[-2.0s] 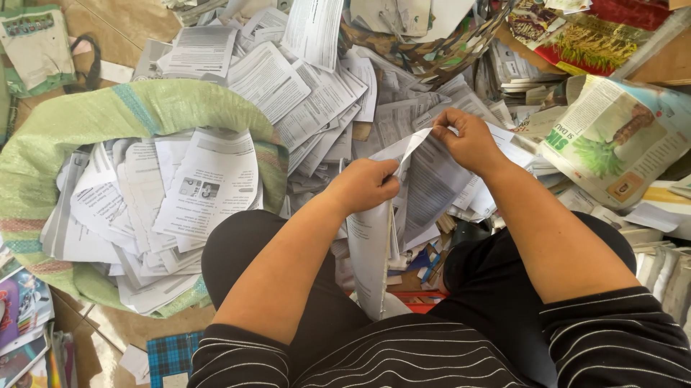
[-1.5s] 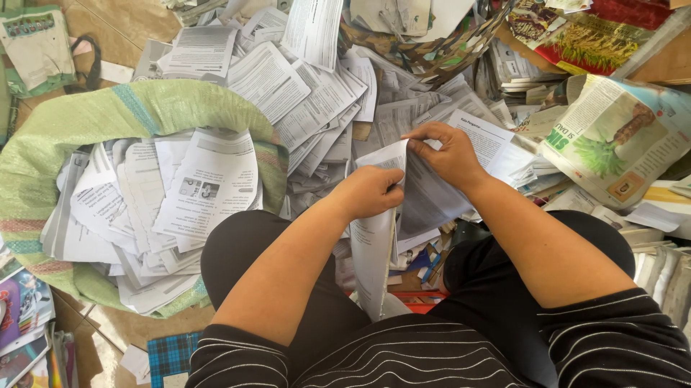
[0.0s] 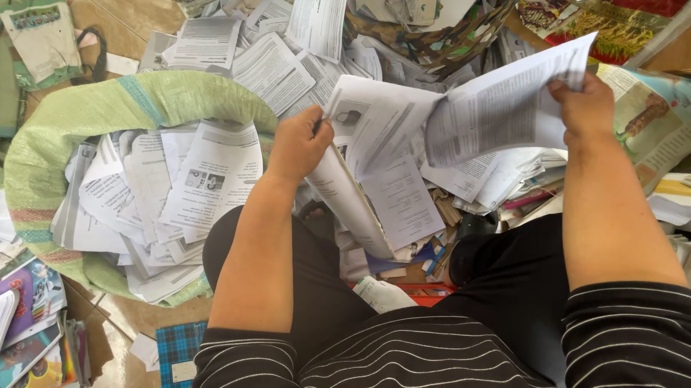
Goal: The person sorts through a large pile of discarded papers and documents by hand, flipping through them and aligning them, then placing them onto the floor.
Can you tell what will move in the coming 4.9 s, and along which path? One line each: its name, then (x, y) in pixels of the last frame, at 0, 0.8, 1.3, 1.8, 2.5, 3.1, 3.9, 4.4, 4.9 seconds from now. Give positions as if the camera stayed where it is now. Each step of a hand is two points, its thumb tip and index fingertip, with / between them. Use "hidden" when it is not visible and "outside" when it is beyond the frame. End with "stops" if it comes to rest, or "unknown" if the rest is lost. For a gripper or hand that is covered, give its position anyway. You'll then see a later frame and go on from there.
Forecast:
white printed booklet: (356, 167) (363, 188) (386, 215) (376, 218) (396, 191) (460, 94) (420, 73) (427, 75) (430, 94)
printed pages with gray text boxes: (507, 102) (456, 131) (394, 117) (337, 55) (253, 49) stops
left hand: (329, 123)/(321, 127) (365, 134)/(357, 132) (417, 152)/(410, 143) (411, 154)/(403, 148) (391, 112)/(388, 119) (419, 141)/(415, 116) (426, 106)/(415, 74) (432, 119)/(420, 75) (428, 123)/(419, 85)
right hand: (549, 83)/(552, 75) (458, 119)/(461, 108) (411, 116)/(405, 111) (358, 26)/(350, 23) (411, 111)/(403, 117) (496, 69)/(496, 62) (436, 94)/(426, 83) (438, 98)/(430, 89) (438, 102)/(433, 106)

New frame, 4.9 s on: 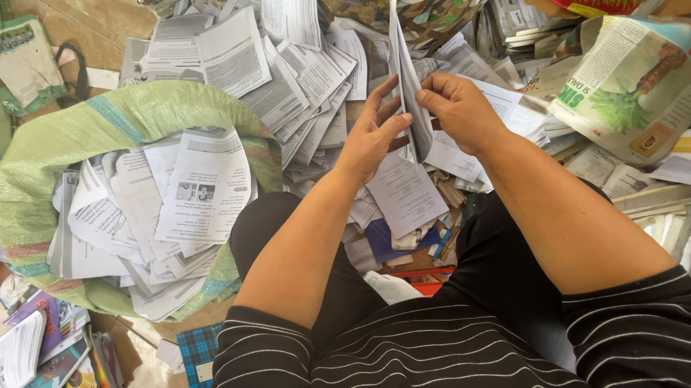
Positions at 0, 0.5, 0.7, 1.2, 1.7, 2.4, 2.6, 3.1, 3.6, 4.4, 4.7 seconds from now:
white printed booklet: (408, 86) (400, 110) (405, 126) (390, 112) (382, 121) (382, 113) (397, 113) (383, 123) (377, 137) (303, 168) (386, 203)
printed pages with dense text: hidden hidden hidden hidden hidden hidden hidden (427, 114) (451, 119) (529, 55) (417, 58)
left hand: (408, 117)/(396, 78) (385, 123)/(372, 85) (377, 136)/(376, 88) (358, 128)/(362, 107) (371, 116)/(362, 104) (377, 113)/(372, 114) (392, 125)/(396, 120) (368, 130)/(384, 117) (351, 149)/(375, 143) (282, 143)/(297, 120) (363, 179)/(387, 165)
right hand: (417, 94)/(413, 98) (413, 103)/(417, 107) (419, 113)/(421, 110) (434, 118)/(427, 102) (413, 124)/(409, 107) (407, 119)/(408, 115) (405, 109)/(410, 93) (446, 97)/(446, 92) (485, 88)/(485, 85) (583, 61)/(585, 50) (477, 61)/(481, 52)

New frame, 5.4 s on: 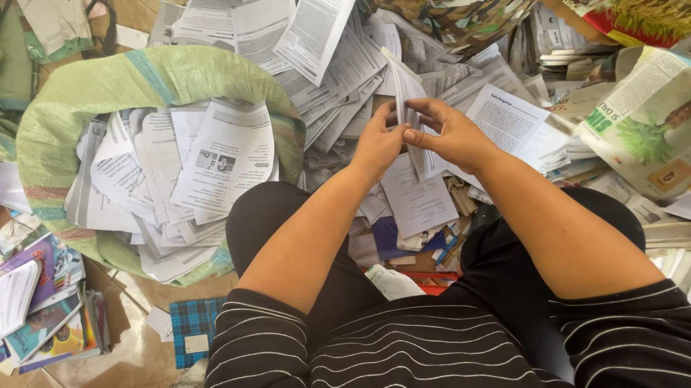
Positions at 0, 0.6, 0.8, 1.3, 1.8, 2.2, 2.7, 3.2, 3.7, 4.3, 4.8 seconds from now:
white printed booklet: (410, 108) (412, 102) (414, 103) (415, 109) (415, 108) (415, 109) (417, 111) (402, 112) (417, 144) (404, 116) (402, 98)
printed pages with text and photo: hidden hidden hidden hidden hidden hidden hidden (453, 119) (468, 137) (466, 115) (495, 111)
left hand: (410, 123)/(402, 96) (418, 113)/(408, 94) (418, 113)/(408, 90) (414, 109)/(406, 90) (413, 108)/(410, 94) (413, 105)/(411, 94) (418, 111)/(411, 94) (382, 126)/(389, 107) (396, 144)/(411, 127) (377, 119)/(390, 99) (361, 110)/(368, 92)
right hand: (409, 134)/(410, 104) (417, 139)/(418, 96) (423, 137)/(419, 94) (427, 118)/(434, 119) (422, 129)/(431, 124) (424, 128)/(430, 120) (431, 122)/(429, 121) (488, 97)/(488, 93) (458, 93)/(464, 95) (484, 99)/(486, 89) (548, 53)/(550, 58)

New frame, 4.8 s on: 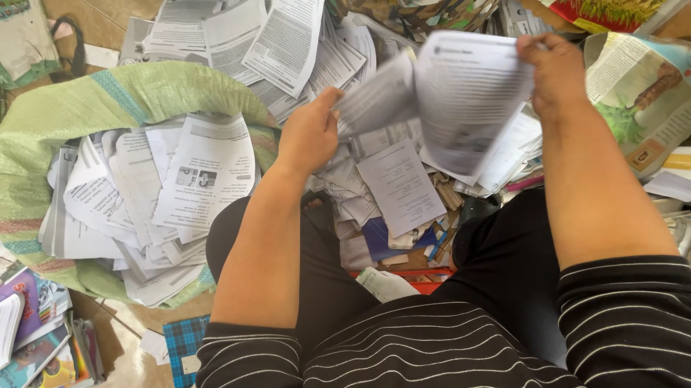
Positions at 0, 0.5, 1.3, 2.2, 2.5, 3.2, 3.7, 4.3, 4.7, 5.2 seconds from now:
white printed booklet: (376, 97) (376, 74) (386, 201) (384, 101) (375, 93) stops
printed pages with text and photo: (471, 102) (541, 78) (468, 123) (277, 94) stops
left hand: (335, 112)/(340, 93) (310, 93)/(311, 75) (374, 179)/(389, 157) (381, 115)/(376, 97) (393, 113)/(385, 96) stops
right hand: (518, 41)/(520, 46) (628, 36)/(629, 32) (475, 72)/(479, 68) (392, 132)/(394, 107) (394, 135)/(396, 112) (404, 133)/(400, 109) (412, 123)/(400, 110) (400, 137)/(398, 110) (406, 130)/(399, 111) (398, 140)/(394, 109)

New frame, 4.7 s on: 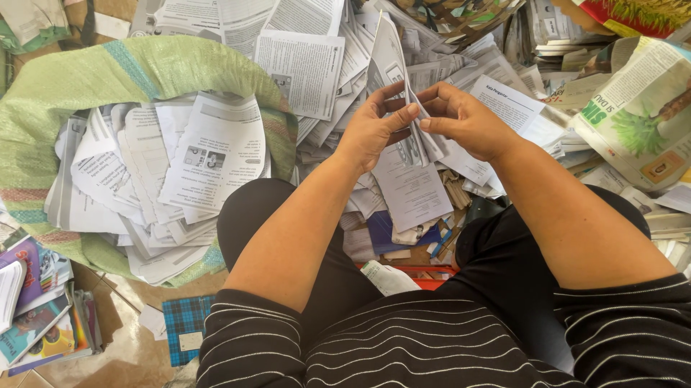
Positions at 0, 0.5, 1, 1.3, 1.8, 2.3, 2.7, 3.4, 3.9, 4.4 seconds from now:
white printed booklet: (397, 86) (395, 86) (401, 109) (408, 101) (389, 66) (386, 147) (415, 172) (408, 135) (410, 106) (406, 99)
printed pages with small picture: hidden hidden (444, 96) (500, 74) (584, 64) (502, 83) (354, 42) (261, 62) stops
left hand: (413, 107)/(404, 86) (413, 109)/(403, 85) (385, 100)/(390, 84) (385, 107)/(391, 94) (325, 82)/(328, 63) (355, 135)/(364, 110) (406, 169)/(413, 158) (390, 160)/(392, 147) (417, 127)/(410, 112) (408, 118)/(405, 111)
right hand: (423, 123)/(417, 104) (414, 133)/(412, 101) (459, 81)/(458, 77) (553, 24)/(550, 35) (644, 34)/(647, 28) (542, 38)/(541, 34) outside (379, 53)/(378, 41) (414, 144)/(419, 118) (419, 134)/(417, 114)

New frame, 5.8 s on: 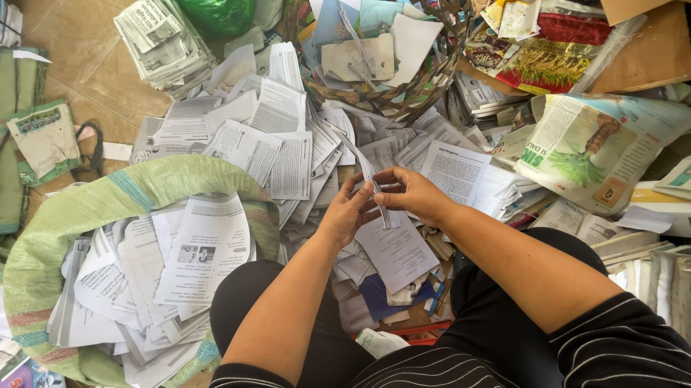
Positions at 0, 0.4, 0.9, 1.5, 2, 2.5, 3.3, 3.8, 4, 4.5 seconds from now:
white printed booklet: (367, 175) (370, 179) (373, 183) (373, 184) (373, 186) (372, 186) (370, 179) (368, 179) (369, 180) (382, 184)
left hand: (369, 183)/(367, 175) (369, 183)/(368, 175) (367, 184)/(366, 178) (361, 182)/(369, 186) (360, 179)/(369, 186) (359, 180)/(368, 185) (364, 180)/(366, 183) (364, 183)/(365, 186) (365, 182)/(365, 185) (354, 183)/(356, 176)
right hand: (378, 196)/(375, 179) (381, 195)/(376, 182) (386, 187)/(379, 169) (370, 204)/(368, 180) (371, 204)/(368, 179) (371, 210)/(368, 178) (378, 197)/(370, 187) (376, 195)/(380, 199) (374, 197)/(383, 199) (405, 169)/(415, 169)

